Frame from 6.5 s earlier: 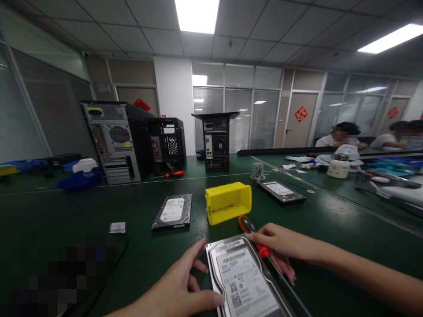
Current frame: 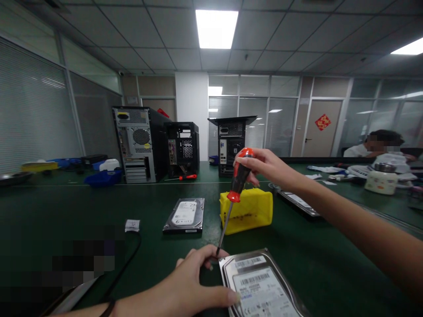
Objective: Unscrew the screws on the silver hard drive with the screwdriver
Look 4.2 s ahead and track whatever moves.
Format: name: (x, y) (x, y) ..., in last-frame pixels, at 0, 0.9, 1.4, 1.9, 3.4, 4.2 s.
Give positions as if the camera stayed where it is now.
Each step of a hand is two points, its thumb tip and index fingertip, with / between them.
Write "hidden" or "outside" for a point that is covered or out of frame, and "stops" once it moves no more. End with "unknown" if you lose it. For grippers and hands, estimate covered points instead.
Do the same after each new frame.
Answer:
red and black screwdriver: (234, 195) (235, 199) (223, 204) (228, 207) (221, 204) (215, 201)
left hand: (241, 301)/(227, 260) (245, 304)/(231, 264) (244, 306)/(230, 264) (245, 308)/(227, 262) outside/(224, 259) outside/(223, 256)
right hand: (236, 160)/(237, 169) (236, 165)/(234, 168) (212, 154)/(214, 167) (223, 160)/(211, 171) (219, 159)/(213, 159) (216, 160)/(206, 156)

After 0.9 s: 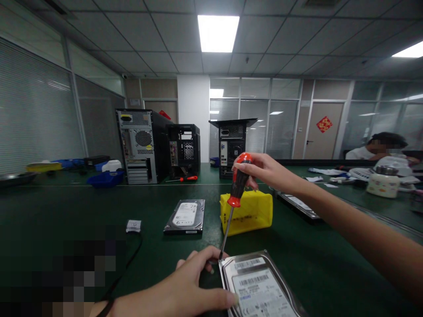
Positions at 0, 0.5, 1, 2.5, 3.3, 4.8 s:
red and black screwdriver: (234, 201) (222, 205) (227, 208) (220, 205) (214, 202) (218, 199)
left hand: (243, 304)/(231, 265) (242, 306)/(229, 265) (243, 308)/(226, 263) outside/(223, 260) outside/(222, 257) (237, 312)/(226, 260)
right hand: (236, 167)/(234, 171) (212, 157)/(214, 169) (223, 163)/(211, 173) (218, 162)/(213, 161) (216, 163)/(206, 159) (209, 161)/(210, 165)

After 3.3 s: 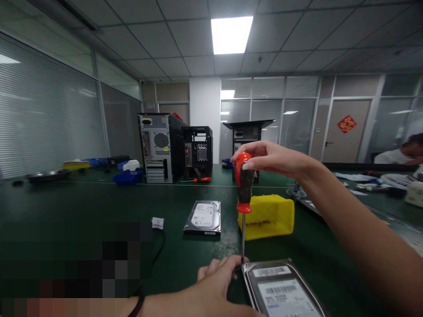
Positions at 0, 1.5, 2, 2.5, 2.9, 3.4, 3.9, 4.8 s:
left hand: outside/(247, 262) outside/(251, 265) outside/(249, 265) outside/(248, 265) (271, 315)/(240, 260) outside/(242, 261) outside/(247, 260) outside/(243, 262)
right hand: (244, 167)/(232, 163) (238, 165)/(236, 169) (237, 166)/(227, 160) (235, 167)/(230, 162) (234, 167)/(229, 161) (239, 168)/(237, 169) (238, 167)/(239, 167) (244, 168)/(243, 169)

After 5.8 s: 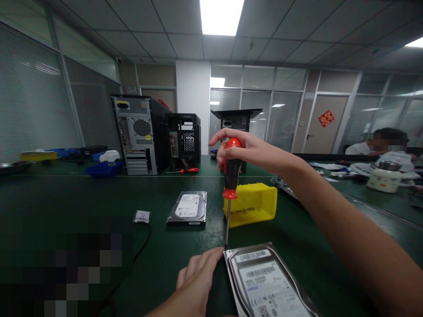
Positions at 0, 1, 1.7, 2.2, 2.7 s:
left hand: outside/(231, 250) outside/(223, 247) (248, 313)/(223, 231) outside/(223, 236) outside/(231, 236)
right hand: (219, 154)/(211, 147) (221, 161)/(214, 149) (236, 155)/(219, 152) (238, 159)/(227, 154) (240, 161)/(229, 156)

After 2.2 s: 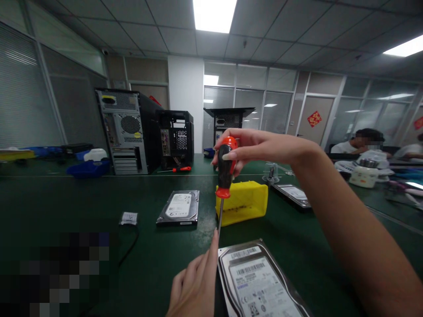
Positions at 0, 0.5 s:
left hand: (238, 316)/(214, 235) outside/(222, 235)

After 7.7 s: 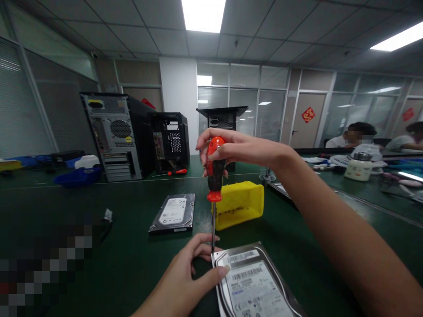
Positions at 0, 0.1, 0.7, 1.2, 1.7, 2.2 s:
left hand: (227, 263)/(218, 240) (227, 263)/(218, 240) (226, 265)/(221, 245) (227, 268)/(226, 252) (230, 270)/(222, 262) (229, 271)/(222, 260)
right hand: (209, 154)/(198, 150) (203, 151)/(197, 151) (210, 154)/(202, 150) (222, 157)/(209, 151) (225, 153)/(207, 149) (207, 156)/(204, 154)

